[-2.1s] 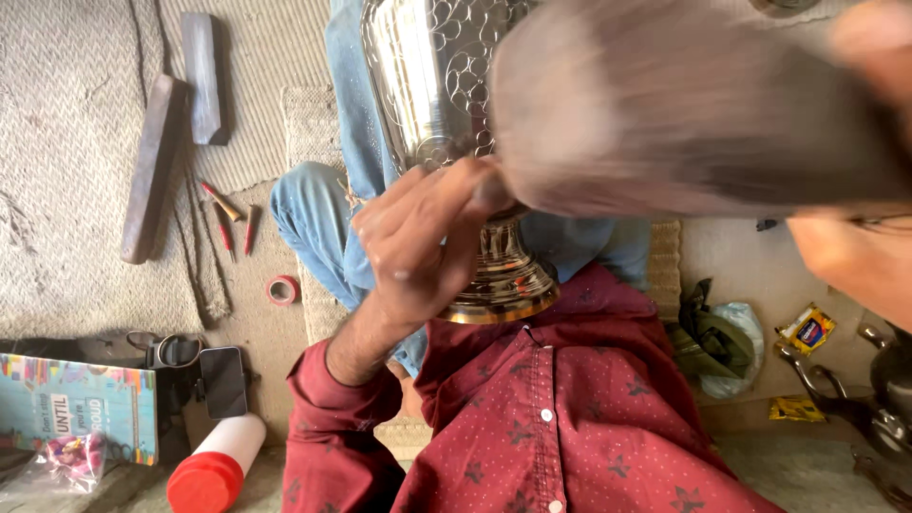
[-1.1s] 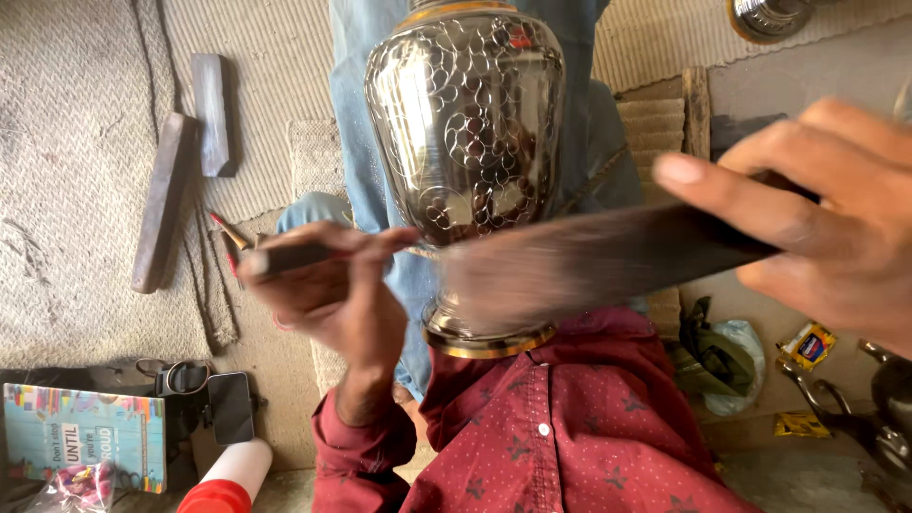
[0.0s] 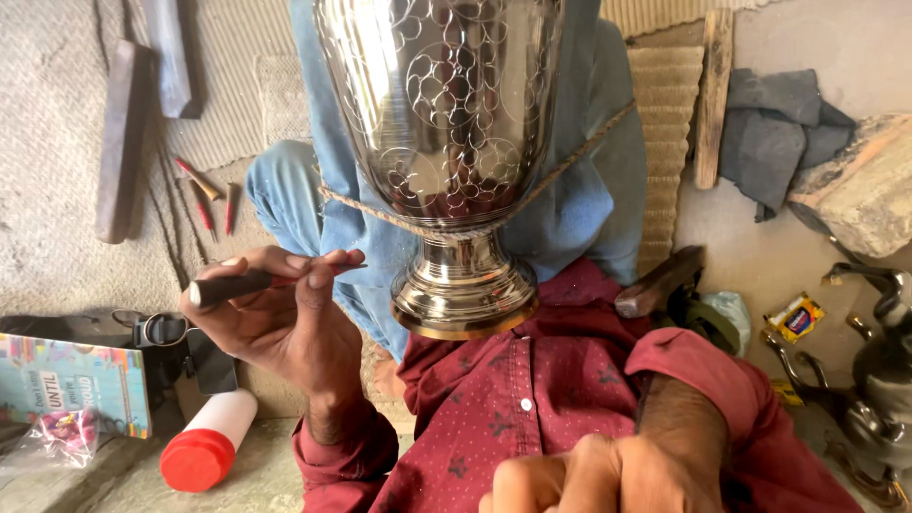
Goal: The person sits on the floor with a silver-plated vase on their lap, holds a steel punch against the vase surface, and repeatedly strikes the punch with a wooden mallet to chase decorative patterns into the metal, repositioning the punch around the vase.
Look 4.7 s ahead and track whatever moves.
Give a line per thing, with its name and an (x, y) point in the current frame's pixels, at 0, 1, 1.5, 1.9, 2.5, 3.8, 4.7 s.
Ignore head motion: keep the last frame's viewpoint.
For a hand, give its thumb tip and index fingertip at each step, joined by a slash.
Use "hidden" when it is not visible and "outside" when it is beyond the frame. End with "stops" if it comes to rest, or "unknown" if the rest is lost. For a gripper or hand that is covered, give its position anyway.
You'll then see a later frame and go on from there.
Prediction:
dark wooden mallet stick: (663, 281) (663, 281) (719, 187) (851, 191) (581, 249) (704, 187) (664, 250)
steel punch with red band: (271, 279) (377, 229) (456, 174) (450, 159) hidden hidden (569, 237)
left hand: (315, 258)/(240, 271) (409, 228)/(354, 203) (472, 176)/(437, 139) (471, 160)/(445, 129) (435, 188)/(400, 164) (490, 174)/(516, 144) (546, 212)/(639, 226)
right hand: outside (676, 254)/(666, 248) (705, 251)/(730, 205) (698, 219)/(790, 120) (755, 202)/(688, 142) (731, 222)/(805, 168) (636, 241)/(693, 230)

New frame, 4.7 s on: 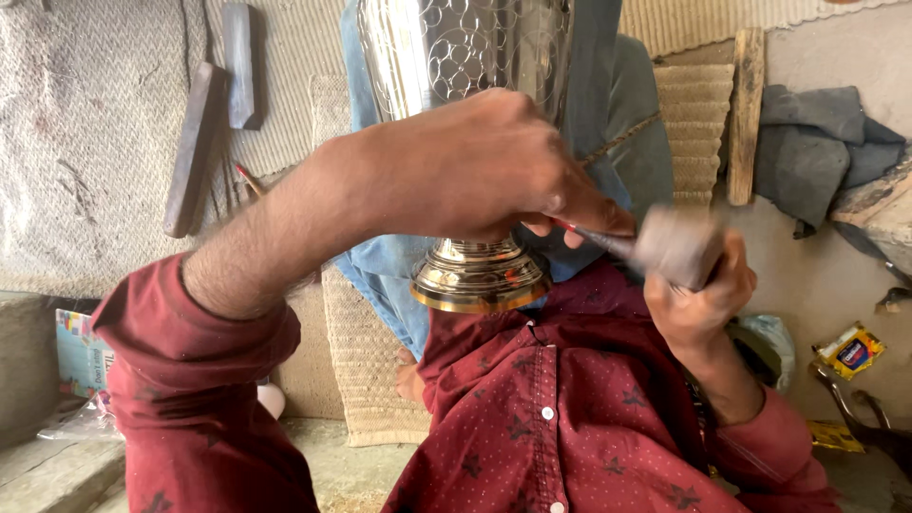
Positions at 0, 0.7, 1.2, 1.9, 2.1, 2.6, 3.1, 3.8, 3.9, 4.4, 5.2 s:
dark wooden mallet stick: (684, 251) (871, 204) (636, 218) (604, 290) (599, 278) (661, 191) (684, 203) (775, 267) (659, 253) (663, 189) (619, 260)
steel punch with red band: (584, 232) (504, 171) (469, 187) (429, 206) (442, 202) hidden hidden (587, 229) (585, 231) (458, 198) (458, 187)
left hand: (562, 208)/(654, 220) (502, 179)/(511, 152) (481, 211)/(443, 177) (460, 193)/(440, 178) (462, 204)/(437, 180) (480, 189)/(475, 163) (513, 184)/(566, 163) (513, 204)/(626, 210) (517, 195)/(627, 209) (471, 183)/(451, 165) (471, 216)/(453, 192)
right hand: (665, 256)/(724, 244) (750, 242)/(836, 178) (763, 251)/(687, 223) (722, 293)/(674, 258) (753, 240)/(653, 238) (797, 227)/(748, 153) (733, 250)/(776, 202) (651, 264)/(721, 247) (642, 264)/(702, 247) (725, 232)/(772, 190) (730, 276)/(637, 261)

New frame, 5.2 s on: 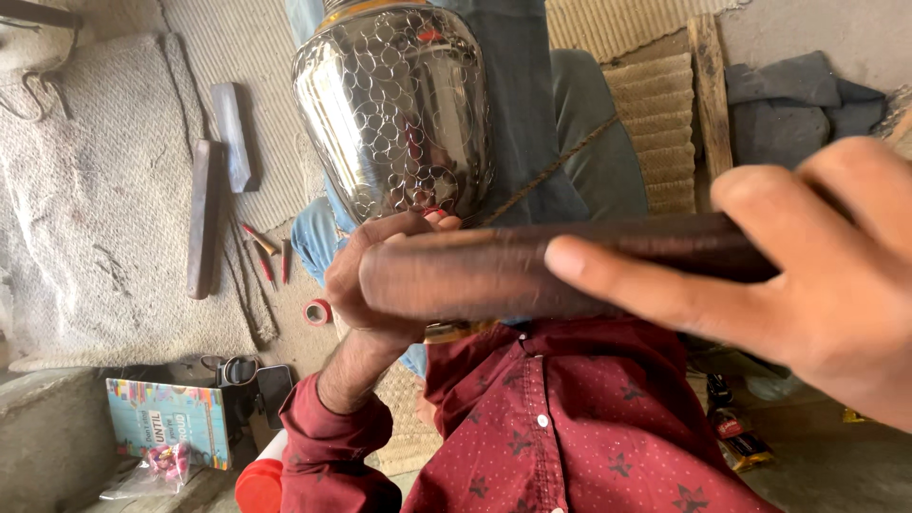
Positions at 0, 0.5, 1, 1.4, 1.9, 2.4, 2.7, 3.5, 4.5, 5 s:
dark wooden mallet stick: (577, 268) (550, 303) (612, 190) (636, 199) (769, 240) (638, 262) (756, 253) (666, 238) (790, 140) (820, 219)
steel punch with red band: (430, 218) (413, 242) (459, 233) (499, 226) (553, 216) (543, 249) (550, 226) (570, 197) (540, 177) (551, 183)
left hand: (450, 242)/(423, 224) (455, 251)/(434, 233) (454, 215)/(436, 196) (485, 201)/(517, 176) (481, 225)/(573, 191) (521, 231)/(586, 217) (530, 246)/(606, 213) (528, 184)/(593, 166) (498, 195)/(536, 157) (492, 196)/(564, 154)
right hand: (692, 267)/(579, 271) (703, 263)/(592, 270) (749, 221)/(675, 167) (680, 232)/(750, 141) (641, 257)/(687, 234) (611, 281)/(650, 258) (633, 270)/(723, 244) (630, 275)/(683, 232) (722, 211)/(752, 159) (726, 219)/(763, 211)

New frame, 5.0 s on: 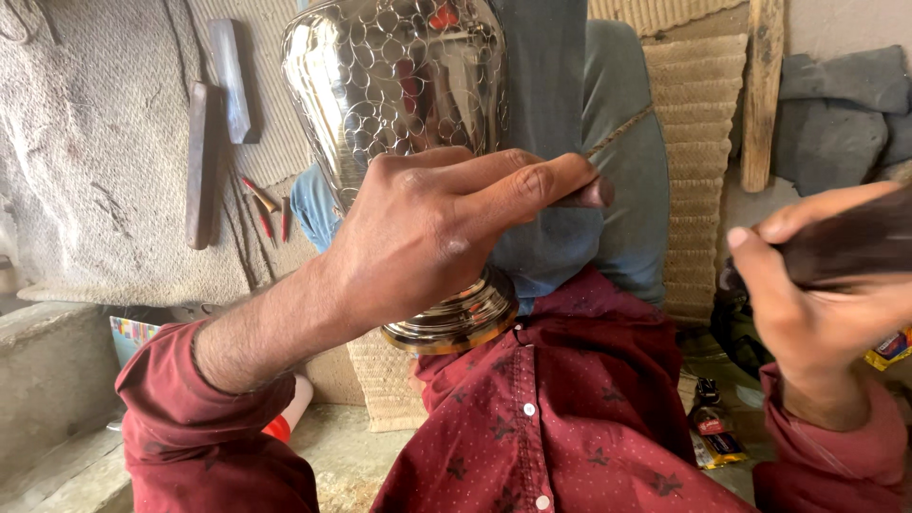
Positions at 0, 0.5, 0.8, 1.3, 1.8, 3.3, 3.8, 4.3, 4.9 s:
dark wooden mallet stick: (848, 249) (739, 243) (758, 255) (693, 232) (752, 262) (674, 285) stops
steel punch with red band: (563, 195) (580, 224) (578, 235) (571, 212) (566, 229) (281, 216) (307, 236) (309, 235) (399, 462)
left hand: (499, 197)/(581, 170) (518, 205)/(627, 201) (547, 226)/(629, 214) (546, 229)/(558, 213) (545, 240)/(592, 225) (329, 231)/(275, 197) (348, 247)/(299, 207) (351, 250)/(307, 209) (467, 378)/(449, 361)
right hand: (747, 235)/(789, 233) (661, 265)/(762, 228) (635, 273)/(707, 246) (635, 266)/(702, 227) (632, 268)/(695, 248) (789, 335)/(849, 318) unknown

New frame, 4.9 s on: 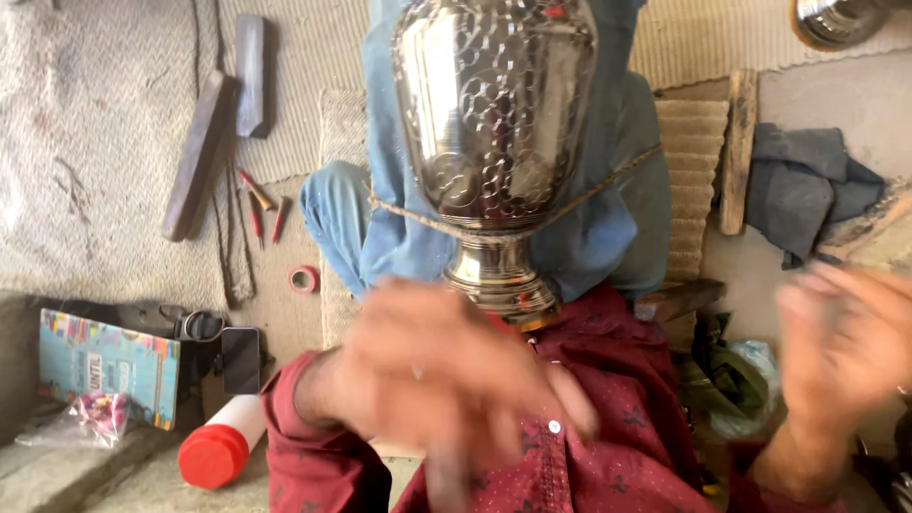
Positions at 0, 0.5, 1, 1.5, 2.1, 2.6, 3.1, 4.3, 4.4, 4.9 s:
dark wooden mallet stick: (680, 299) (688, 279) (770, 171) (610, 246) (695, 200) (614, 225) (607, 234) (659, 199) (648, 207) (692, 210)
steel punch with red band: (449, 449) (373, 450) (474, 211) (488, 203) (505, 194) hidden hidden hidden hidden (544, 193)
left hand: (511, 368)/(517, 338) (458, 357)/(422, 350) (493, 201)/(469, 188) (480, 215)/(472, 202) (504, 205)/(520, 177) (474, 220)/(462, 189) (468, 221)/(443, 187) (486, 214)/(477, 179) (482, 220)/(488, 184) (520, 210)/(550, 165)
right hand: (766, 298)/(794, 274) (698, 300)/(711, 274) (702, 288)/(799, 179) (772, 281)/(678, 254) (780, 263)/(795, 205) (788, 264)/(684, 226) (760, 265)/(674, 222) (728, 254)/(764, 193) (719, 251)/(741, 192) (722, 270)/(767, 203)

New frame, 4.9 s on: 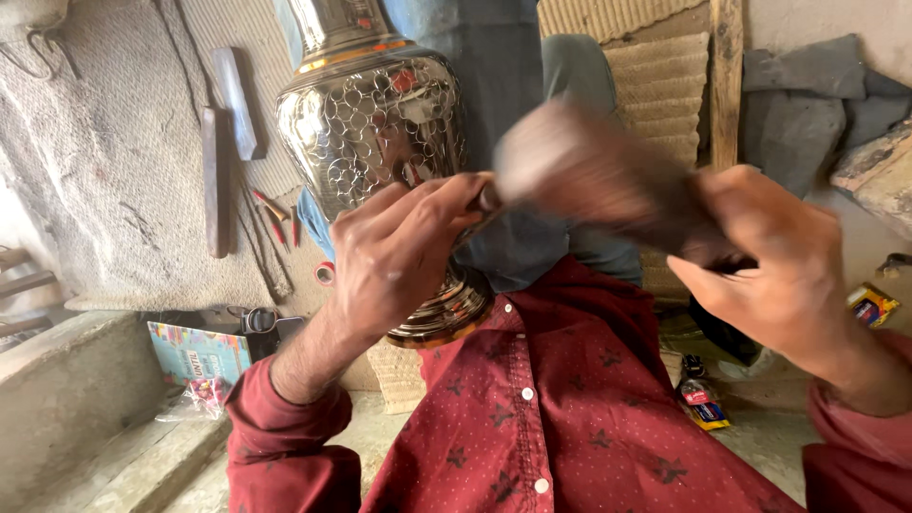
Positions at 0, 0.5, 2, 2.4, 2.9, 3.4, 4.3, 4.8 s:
dark wooden mallet stick: (627, 192) (607, 214) (686, 197) (690, 181) (555, 142) (587, 126) (611, 201) (741, 225)
steel punch with red band: (475, 202) (505, 203) (505, 192) (486, 190) (402, 193) (463, 176) (515, 191) (522, 218)
left hand: (461, 216)/(467, 182) (485, 210)/(534, 171) (477, 203)/(521, 160) (466, 209)/(490, 163) (430, 197)/(384, 182) (456, 195)/(456, 164) (503, 206)/(541, 147) (506, 234)/(570, 211)
right hand: (685, 236)/(708, 173) (630, 265)/(670, 209) (629, 259)/(688, 200) (654, 233)/(697, 169) (652, 191)/(651, 110) (672, 185)/(646, 75) (618, 263)/(654, 200) (622, 266)/(730, 220)

